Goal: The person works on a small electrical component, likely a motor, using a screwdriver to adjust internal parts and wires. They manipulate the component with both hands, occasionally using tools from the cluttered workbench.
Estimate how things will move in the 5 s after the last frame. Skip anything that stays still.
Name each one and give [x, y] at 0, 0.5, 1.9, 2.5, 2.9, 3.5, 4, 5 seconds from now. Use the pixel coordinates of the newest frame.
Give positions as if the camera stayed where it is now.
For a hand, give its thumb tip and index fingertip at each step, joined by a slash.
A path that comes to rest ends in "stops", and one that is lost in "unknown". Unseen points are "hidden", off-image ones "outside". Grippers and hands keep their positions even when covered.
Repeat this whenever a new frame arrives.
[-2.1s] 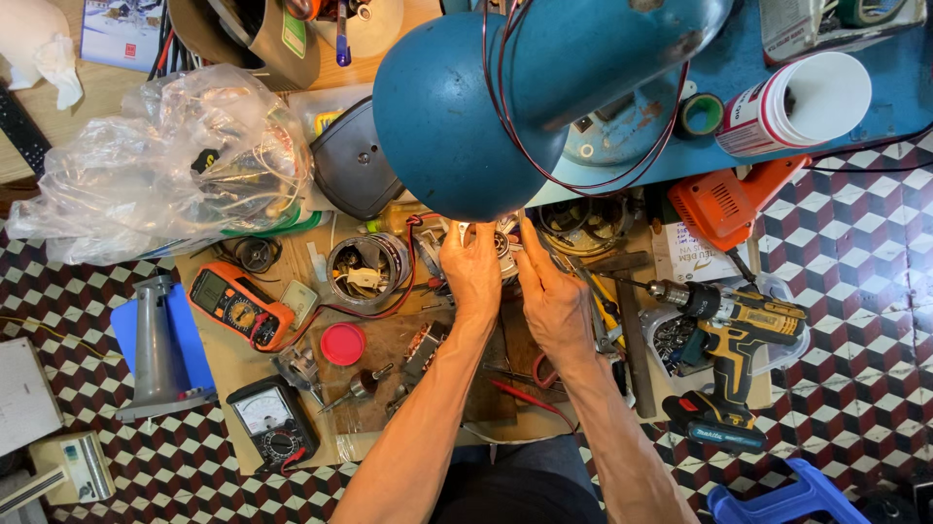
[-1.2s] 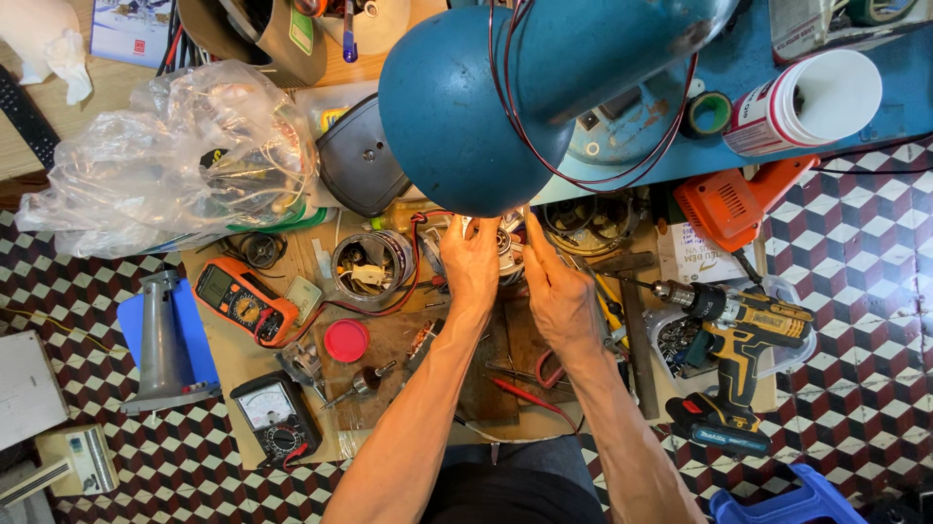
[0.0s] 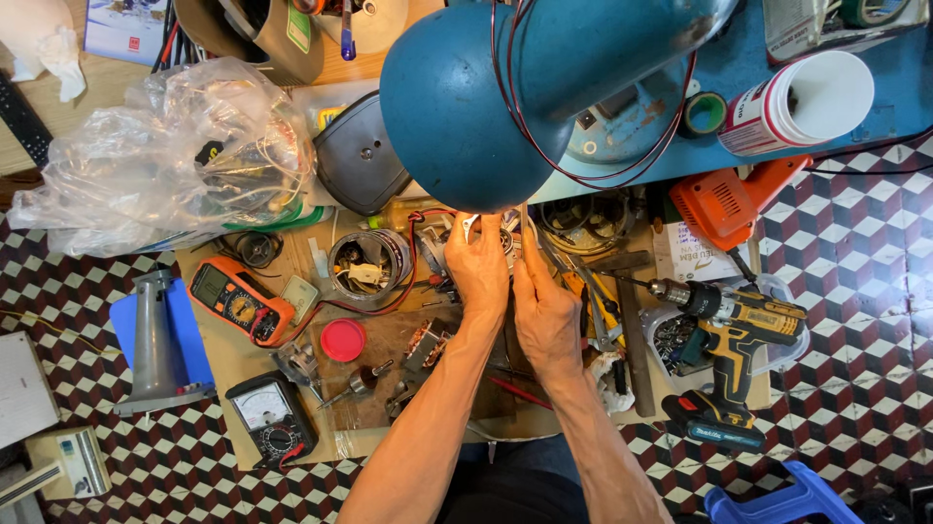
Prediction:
round metal motor end housing: [496, 243] [501, 245] [496, 246] [493, 248] [493, 250] [490, 250] [467, 243] [493, 227]
thin metal file: [523, 220] [533, 214] [546, 213] [527, 227] [527, 229] [522, 227] [526, 224] [534, 219]
left hand: [493, 204]/[494, 201] [502, 204]/[498, 198] [496, 209]/[494, 208] [496, 209]/[485, 194] [493, 211]/[481, 198] [495, 208]/[480, 187] [485, 239]/[483, 235] [481, 187]/[473, 178]
right hand: [522, 266]/[531, 229] [536, 261]/[538, 225] [549, 265]/[556, 229] [532, 273]/[535, 232] [529, 268]/[532, 226] [526, 256]/[528, 218] [500, 290]/[495, 248] [546, 241]/[531, 233]

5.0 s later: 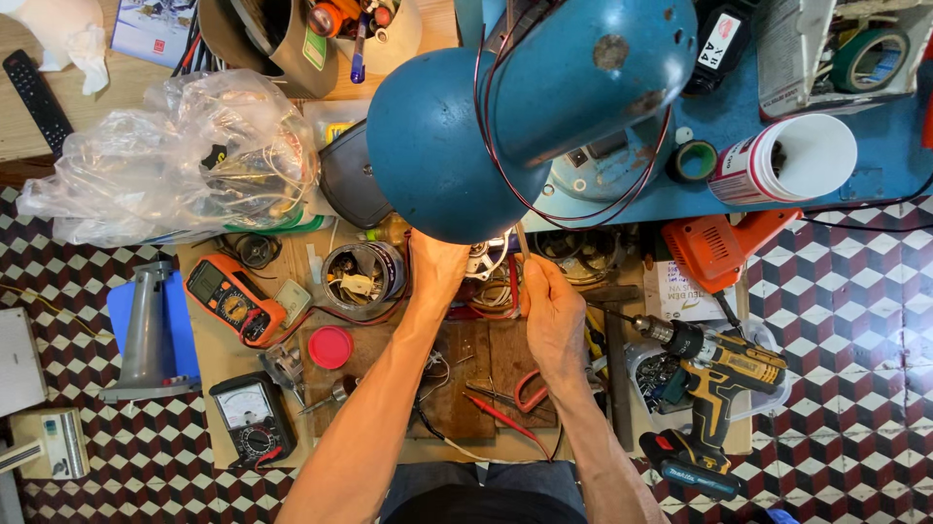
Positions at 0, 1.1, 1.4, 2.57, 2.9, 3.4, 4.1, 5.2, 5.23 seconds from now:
left hand: [472, 211]/[466, 202] [497, 287]/[485, 217] [503, 273]/[491, 210] [512, 258]/[503, 210] [515, 259]/[503, 208] [499, 257]/[503, 217] [493, 257]/[499, 218] [481, 238]/[500, 195] [480, 236]/[498, 193]
right hand: [532, 267]/[518, 258] [514, 253]/[509, 271] [511, 254]/[508, 275] [523, 267]/[528, 231] [522, 269]/[526, 234] [520, 264]/[523, 228] [526, 274]/[527, 241] [527, 265]/[519, 231] [527, 267]/[520, 233]

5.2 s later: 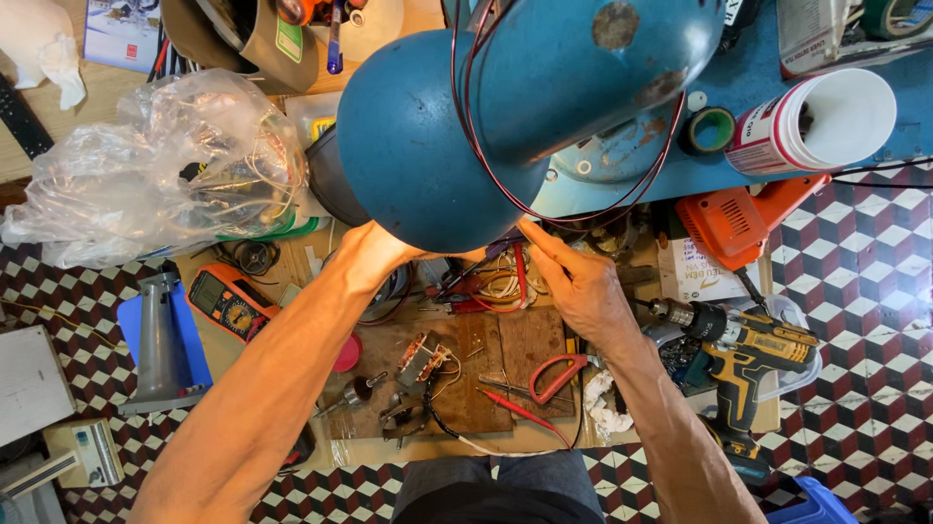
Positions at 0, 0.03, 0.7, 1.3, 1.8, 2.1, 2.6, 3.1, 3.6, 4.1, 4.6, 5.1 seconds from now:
left hand: [486, 227]/[504, 179] [485, 225]/[502, 177] [474, 198]/[484, 139] [469, 190]/[469, 123] [460, 179]/[459, 118] [464, 181]/[459, 114] [467, 184]/[466, 119] [475, 199]/[477, 133] [487, 211]/[493, 145] [494, 225]/[506, 162] [493, 238]/[505, 196] [494, 237]/[507, 195]
right hand: [537, 255]/[527, 219] [538, 256]/[528, 220] [537, 250]/[528, 222] [535, 245]/[523, 214] [531, 241]/[521, 217] [536, 246]/[526, 216] [537, 244]/[529, 216] [526, 241]/[519, 211] stops

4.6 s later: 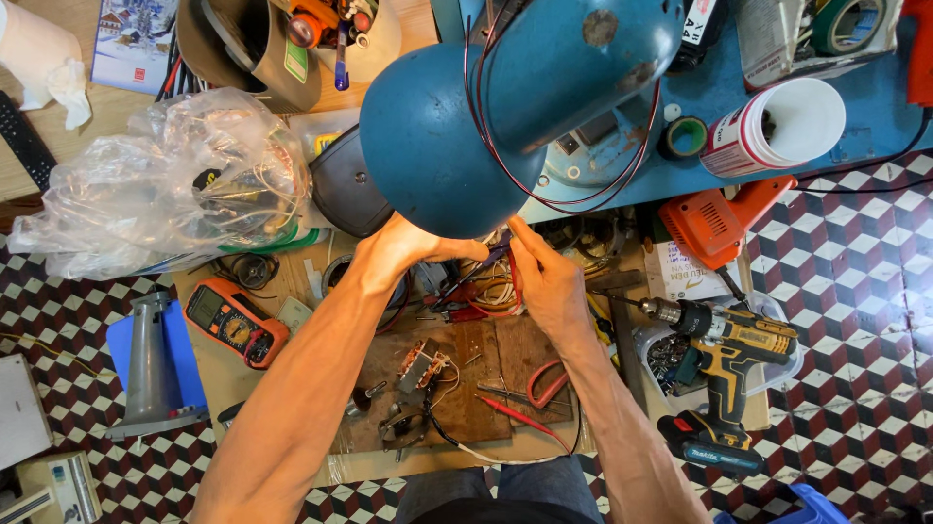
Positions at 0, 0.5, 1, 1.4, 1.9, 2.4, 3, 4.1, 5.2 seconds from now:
round metal motor end housing: [487, 237] [488, 239] [484, 238] [488, 230] [489, 229] [488, 243] [488, 246] [483, 245] [517, 311]
thin metal file: hidden [514, 229] [511, 229] [514, 223] [511, 216] [515, 217] [517, 229] [513, 230] [564, 260]
left hand: [485, 258]/[496, 220] [487, 257]/[498, 219] [492, 257]/[501, 204] [499, 251]/[498, 210] [511, 248]/[499, 186] [508, 277]/[497, 182] [511, 276]/[496, 188] [477, 277]/[483, 232] [529, 378]/[516, 219]
right hand: [520, 257]/[518, 226] [518, 258]/[519, 226] [516, 258]/[520, 224] [517, 253]/[520, 219] [517, 256]/[518, 220] [520, 249]/[522, 216] [524, 263]/[524, 232] [540, 262]/[527, 237] [553, 298]/[555, 294]

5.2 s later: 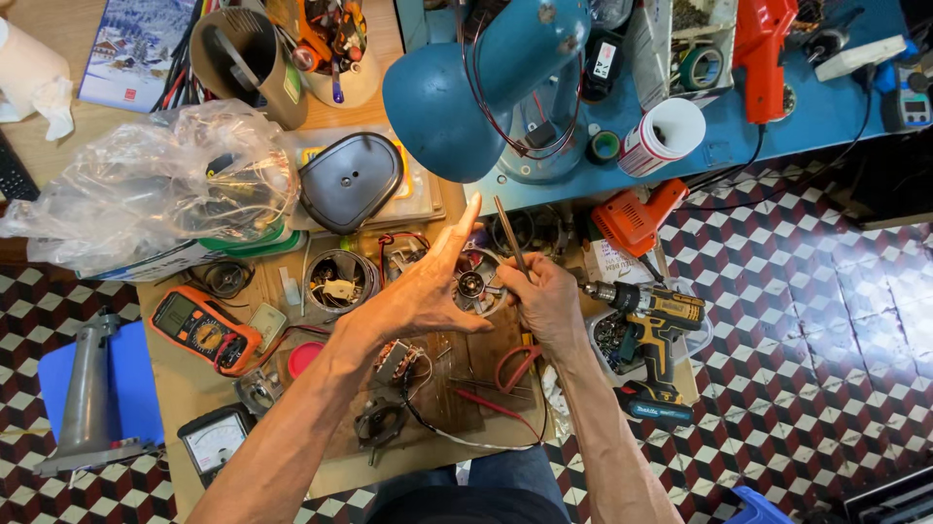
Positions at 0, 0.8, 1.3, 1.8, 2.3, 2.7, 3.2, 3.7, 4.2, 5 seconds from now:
round metal motor end housing: [474, 282] [452, 244] [448, 237] [446, 245] [453, 246] [463, 251] [470, 249] stops
thin metal file: [510, 237] [495, 225] [492, 227] [488, 228] [487, 231] [481, 234] stops
left hand: [487, 330]/[472, 194] [441, 217]/[450, 216] [454, 217]/[444, 217] [452, 217]/[443, 214] [452, 215]/[443, 217] [449, 225]/[451, 236] [455, 215]/[466, 219] [454, 217]/[468, 225] stops
right hand: [503, 268]/[505, 268] [478, 246]/[483, 245] [464, 246]/[469, 251] [494, 254]/[482, 251] [489, 262]/[494, 242] [482, 259]/[482, 239] [491, 261]/[490, 239] [489, 266]/[487, 243] [490, 267]/[489, 240] [497, 277]/[497, 246]

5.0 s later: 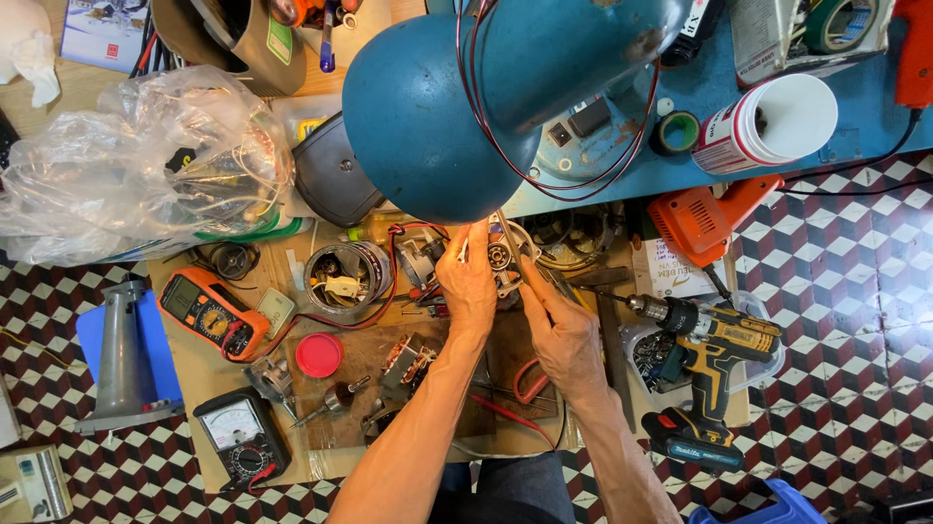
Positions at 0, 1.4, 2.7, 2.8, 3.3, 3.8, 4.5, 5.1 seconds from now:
right hand: [527, 293]/[529, 255] [527, 280]/[527, 242] [528, 280]/[528, 245] [528, 275]/[528, 239] [529, 285]/[529, 249] [516, 287]/[522, 252] [532, 279]/[529, 244] [518, 284]/[523, 245]

